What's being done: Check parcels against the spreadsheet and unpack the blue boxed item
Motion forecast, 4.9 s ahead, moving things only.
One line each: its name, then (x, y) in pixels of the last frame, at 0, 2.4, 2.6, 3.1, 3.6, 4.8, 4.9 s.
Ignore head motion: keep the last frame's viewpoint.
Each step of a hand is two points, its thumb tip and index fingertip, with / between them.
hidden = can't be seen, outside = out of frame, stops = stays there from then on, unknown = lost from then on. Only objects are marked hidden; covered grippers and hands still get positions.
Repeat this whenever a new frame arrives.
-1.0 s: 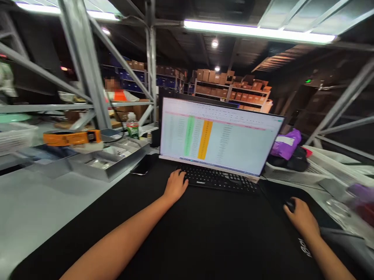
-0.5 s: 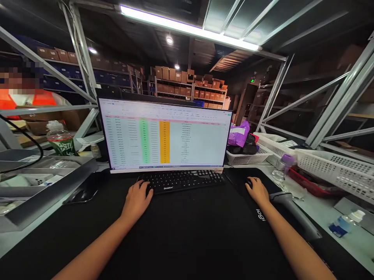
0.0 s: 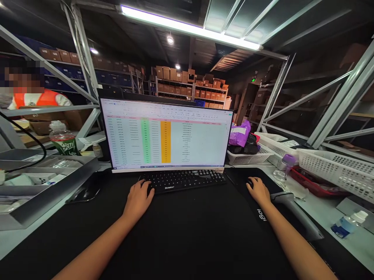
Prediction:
left hand: (151, 188)/(149, 182) (154, 192)/(154, 184) (162, 196)/(165, 187) (200, 191)/(198, 178) (205, 190)/(201, 176) (160, 192)/(157, 183) (160, 193)/(157, 183)

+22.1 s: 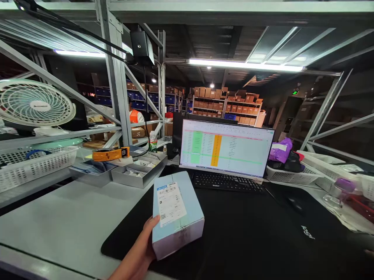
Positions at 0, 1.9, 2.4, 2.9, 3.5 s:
light blue parcel box: (177, 213) (186, 218) (182, 220) (177, 223) (178, 232)
slim black utility knife: (270, 192) (270, 192) (267, 187) (285, 200) (222, 193)
left hand: (159, 213)/(164, 213) (162, 196)/(164, 188) unknown

